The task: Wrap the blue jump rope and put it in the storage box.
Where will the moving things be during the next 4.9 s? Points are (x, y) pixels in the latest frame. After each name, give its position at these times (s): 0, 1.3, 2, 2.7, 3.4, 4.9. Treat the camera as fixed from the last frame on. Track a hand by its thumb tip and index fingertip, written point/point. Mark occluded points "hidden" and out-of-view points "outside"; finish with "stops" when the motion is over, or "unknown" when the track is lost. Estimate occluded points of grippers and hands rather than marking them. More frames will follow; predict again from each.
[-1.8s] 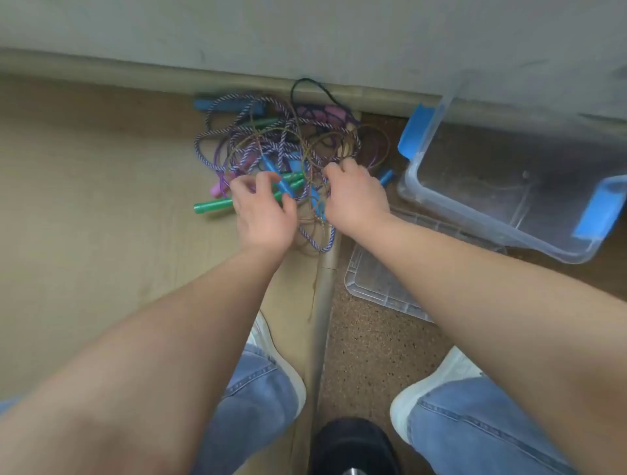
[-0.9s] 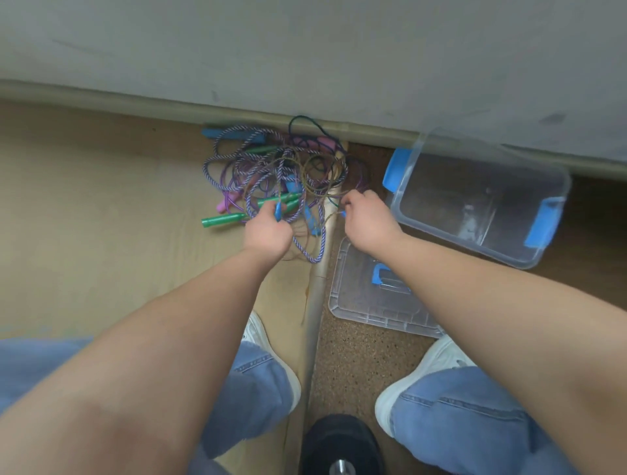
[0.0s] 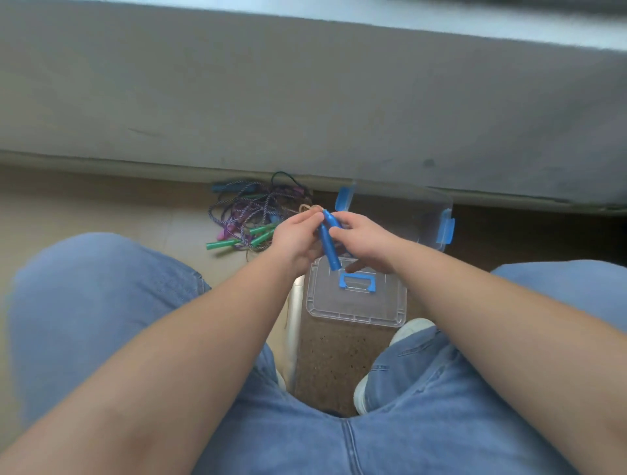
blue-handled jump rope: (328, 238) (396, 224) (385, 223) (392, 221) (396, 201) (358, 265)
left hand: (323, 219)/(326, 214) (378, 177)/(363, 210) (361, 170)/(353, 198) (371, 177)/(348, 208) (380, 226)/(365, 227) (389, 235)/(343, 234)
right hand: (331, 229)/(320, 219) (384, 222)/(372, 228) (373, 219)/(360, 232) (389, 224)/(375, 240) (393, 215)/(401, 222) (365, 271)/(368, 271)

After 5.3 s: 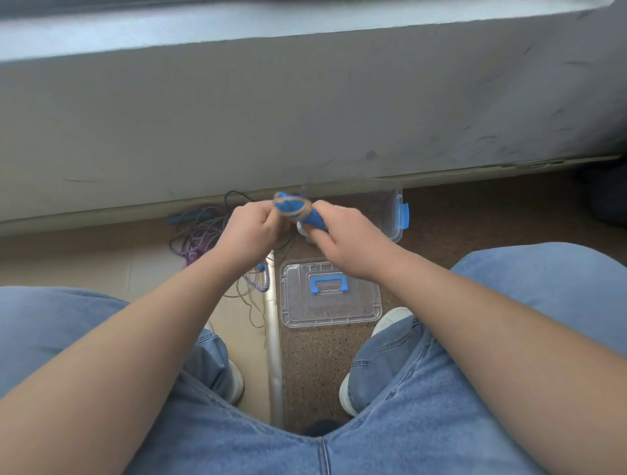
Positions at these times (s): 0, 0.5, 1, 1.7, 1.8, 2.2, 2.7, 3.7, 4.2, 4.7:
blue-handled jump rope: (303, 212) (311, 239) (295, 227) (296, 269) (291, 268) (302, 221) (313, 249) (330, 207) (298, 262) (302, 213)
left hand: (287, 201)/(276, 229) (319, 244)/(290, 247) (290, 204)/(271, 237) (313, 242)/(286, 241) (308, 234)/(275, 240) (282, 218)/(274, 238) (316, 252)/(290, 244) (315, 239)/(295, 254) (311, 230)/(284, 237) (279, 219)/(277, 240)
right hand: (306, 226)/(312, 226) (328, 245)/(327, 241) (300, 242)/(307, 241) (312, 274)/(317, 278) (301, 273)/(310, 276) (301, 233)/(309, 239) (315, 259)/(320, 256) (329, 215)/(339, 216) (321, 265)/(315, 267) (305, 228)/(310, 225)

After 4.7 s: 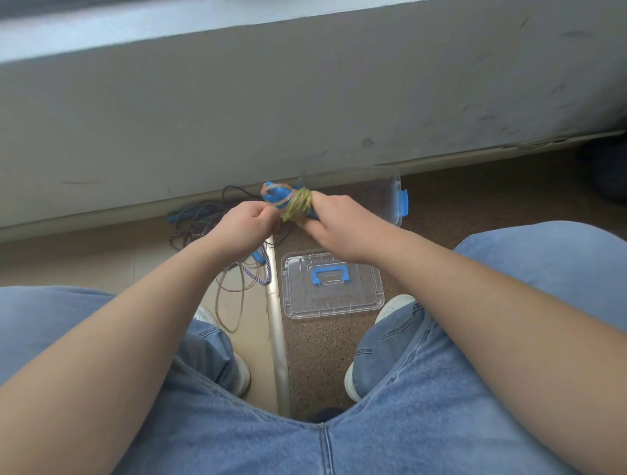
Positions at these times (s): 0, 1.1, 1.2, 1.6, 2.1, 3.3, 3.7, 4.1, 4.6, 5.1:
blue-handled jump rope: (296, 203) (285, 216) (290, 203) (306, 185) (306, 220) (303, 214) (304, 206) (316, 201) (313, 195) (320, 200)
left hand: (274, 210)/(272, 232) (279, 183)/(262, 217) (274, 200)/(267, 216) (285, 188)/(291, 223) (309, 225)/(287, 226) (300, 191)/(283, 217) (274, 184)/(286, 192) (295, 200)/(291, 186) (288, 193)/(288, 186) (301, 200)/(304, 199)
right hand: (299, 218)/(304, 215) (287, 231)/(284, 227) (293, 219)/(291, 211) (306, 198)/(312, 198) (318, 230)/(320, 227) (283, 224)/(291, 176) (304, 203)/(294, 194) (311, 197)/(304, 196) (312, 189)/(304, 189) (308, 191)/(307, 190)

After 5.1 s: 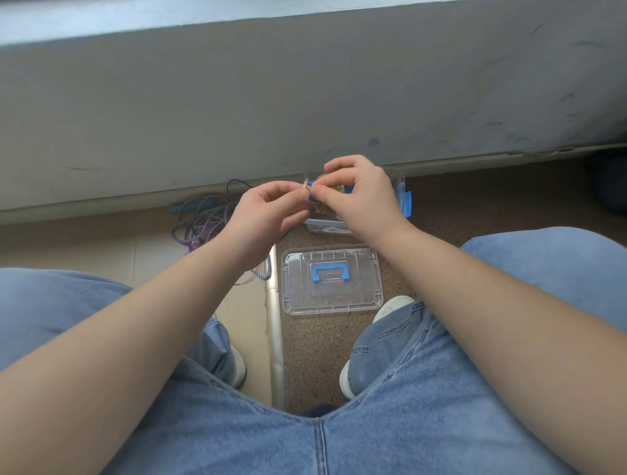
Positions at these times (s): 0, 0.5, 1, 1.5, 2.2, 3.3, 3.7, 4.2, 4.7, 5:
blue-handled jump rope: (325, 195) (321, 219) (326, 220) (322, 220) (325, 227) (319, 236) (320, 232) (315, 231) (316, 206) (327, 199)
left hand: (307, 194)/(310, 194) (307, 201)/(308, 203) (306, 195)/(321, 193) (311, 191)/(308, 206) (299, 198)/(305, 203) (289, 185)/(296, 191) (286, 183)/(296, 193) (294, 188)/(292, 179) (297, 192)/(300, 175) (303, 192)/(307, 179)
right hand: (314, 186)/(313, 185) (313, 200)/(307, 193) (312, 193)/(307, 191) (311, 187)/(300, 184) (312, 206)/(304, 193) (305, 213)/(310, 204) (299, 210)/(301, 200) (300, 218)/(300, 194) (307, 198)/(316, 180) (321, 185)/(333, 175)

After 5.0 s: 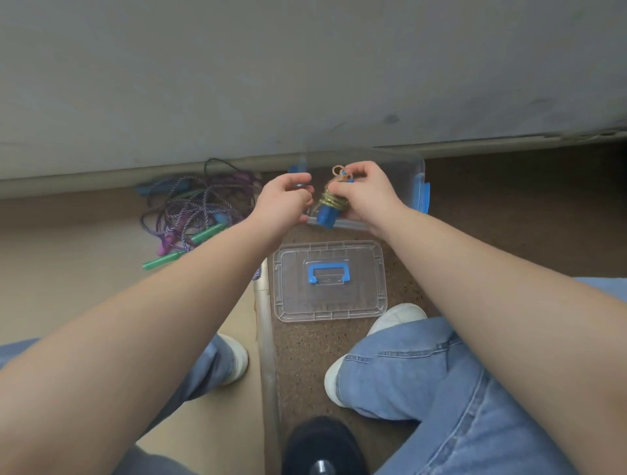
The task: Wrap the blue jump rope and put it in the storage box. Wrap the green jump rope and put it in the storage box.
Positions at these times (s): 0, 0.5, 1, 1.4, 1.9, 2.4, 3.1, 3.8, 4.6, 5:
green-handled jump rope: (208, 233) (208, 233) (208, 233) (208, 233) (218, 236) (232, 238) (293, 222) (380, 182) (319, 301) (373, 244)
left hand: (304, 195)/(309, 176) (299, 202)/(305, 189) (245, 225)/(251, 217) (214, 240)/(212, 219) (224, 249)/(216, 237) (244, 235)/(249, 238) (301, 193)/(306, 207) (325, 146)/(335, 161) (347, 214)/(304, 231) (347, 170)/(353, 213)
right hand: (328, 186)/(342, 171) (331, 188)/(334, 178) (256, 214)/(252, 220) (239, 235)/(234, 235) (243, 238)/(238, 237) (248, 248)/(244, 246) (296, 222)/(283, 225) (378, 185)/(364, 188) (335, 274)/(330, 259) (372, 235)/(360, 211)

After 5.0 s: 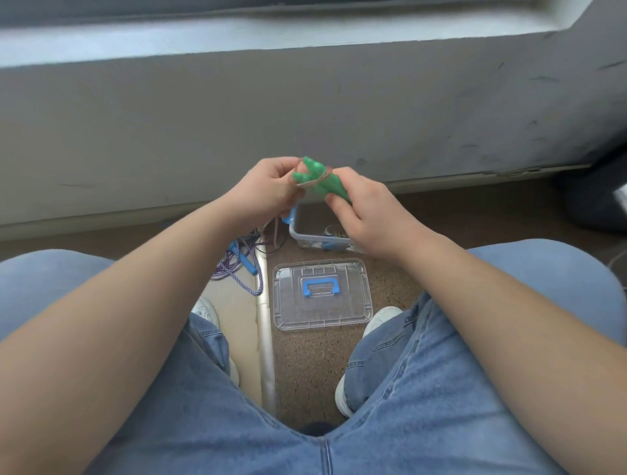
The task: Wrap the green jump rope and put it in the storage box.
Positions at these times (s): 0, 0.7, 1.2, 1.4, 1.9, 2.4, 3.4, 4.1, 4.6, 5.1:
green-handled jump rope: (322, 179) (312, 239) (348, 175) (343, 190) (314, 230) (332, 182) (325, 201) (324, 235) (332, 191) (340, 205)
left hand: (314, 161)/(318, 183) (328, 214)/(296, 214) (321, 188)/(324, 202) (325, 212)/(317, 220) (326, 183)/(281, 202) (310, 188)/(309, 204) (310, 189)/(299, 211) (341, 213)/(307, 208) (315, 181)/(302, 210) (336, 216)/(310, 223)
right hand: (330, 195)/(324, 185) (314, 249)/(315, 251) (346, 188)/(352, 198) (345, 198)/(351, 205) (315, 242)/(318, 248) (331, 197)/(335, 204) (330, 217)/(337, 220) (333, 240)/(327, 234) (331, 213)/(340, 213) (335, 223)/(344, 215)

